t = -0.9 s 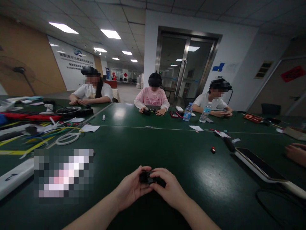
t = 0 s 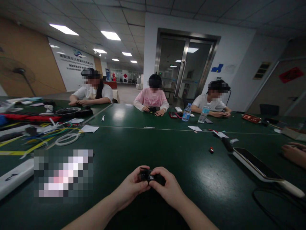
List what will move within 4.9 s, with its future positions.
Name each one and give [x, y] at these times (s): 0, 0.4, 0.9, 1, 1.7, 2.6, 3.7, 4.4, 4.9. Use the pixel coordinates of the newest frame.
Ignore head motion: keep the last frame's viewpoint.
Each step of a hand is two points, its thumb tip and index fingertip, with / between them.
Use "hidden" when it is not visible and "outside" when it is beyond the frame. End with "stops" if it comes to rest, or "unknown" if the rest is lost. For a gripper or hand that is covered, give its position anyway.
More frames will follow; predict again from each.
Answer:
small silver battery: [151, 178] [150, 174] [159, 170] [162, 168] [168, 164] [158, 169] [149, 177] [149, 176] [149, 174]
right hand: [152, 182]/[151, 177] [151, 186]/[150, 179] [157, 174]/[157, 170] [160, 171]/[160, 167] [171, 163]/[168, 159] [159, 173]/[158, 166] [153, 185]/[149, 172] [153, 182]/[149, 176] [153, 181]/[151, 169]

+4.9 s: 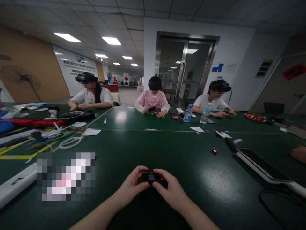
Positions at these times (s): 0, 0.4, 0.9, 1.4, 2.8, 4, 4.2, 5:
right hand: [155, 184]/[153, 171] [155, 183]/[153, 170] [155, 184]/[153, 170] [155, 185]/[153, 171] [155, 181]/[153, 171] [153, 187]/[152, 181] [154, 186]/[152, 181] [156, 182]/[154, 177]

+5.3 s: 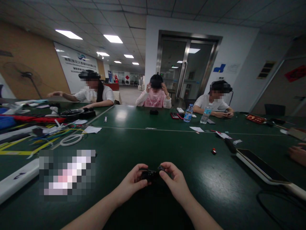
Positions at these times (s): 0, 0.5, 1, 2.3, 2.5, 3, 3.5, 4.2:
small silver battery: [161, 169] [169, 162] [171, 161] [166, 163] [158, 170] [152, 177] [151, 175] hidden
right hand: [160, 172]/[160, 166] [170, 164]/[168, 158] [173, 162]/[172, 156] [166, 166]/[166, 159] [159, 174]/[157, 167] [153, 183]/[150, 176] [154, 186]/[149, 178] [155, 183]/[150, 179]

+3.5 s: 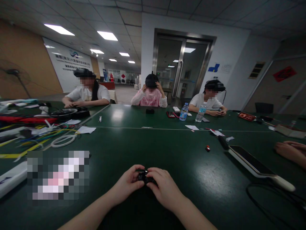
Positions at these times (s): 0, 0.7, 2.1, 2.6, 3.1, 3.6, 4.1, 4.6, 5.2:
right hand: [149, 185]/[144, 177] [151, 181]/[145, 178] [150, 183]/[145, 179] [151, 182]/[148, 169] stops

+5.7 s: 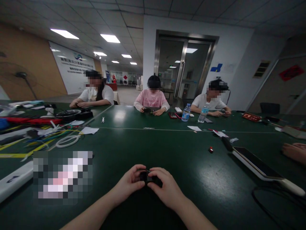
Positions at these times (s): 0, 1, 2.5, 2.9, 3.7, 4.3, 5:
small silver battery: [149, 178] [158, 169] [161, 167] [156, 172] [148, 175] hidden hidden
right hand: [151, 185]/[148, 177] [159, 173]/[158, 166] [162, 171]/[160, 163] [157, 175]/[155, 168] [151, 184]/[148, 176] [152, 183]/[148, 176] [154, 183]/[148, 174]

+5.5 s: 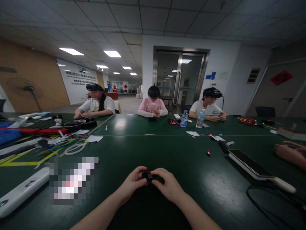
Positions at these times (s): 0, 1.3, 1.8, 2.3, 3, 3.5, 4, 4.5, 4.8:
small silver battery: hidden [150, 174] [150, 175] [151, 173] [152, 175] [152, 175] [152, 175] [152, 175] [158, 165]
right hand: [154, 182]/[150, 174] [154, 179]/[152, 171] [154, 180]/[152, 172] [155, 179]/[152, 170] [152, 182]/[150, 175] [166, 163]/[161, 167] [152, 181]/[151, 174] [152, 179]/[152, 174] [159, 167]/[159, 164]

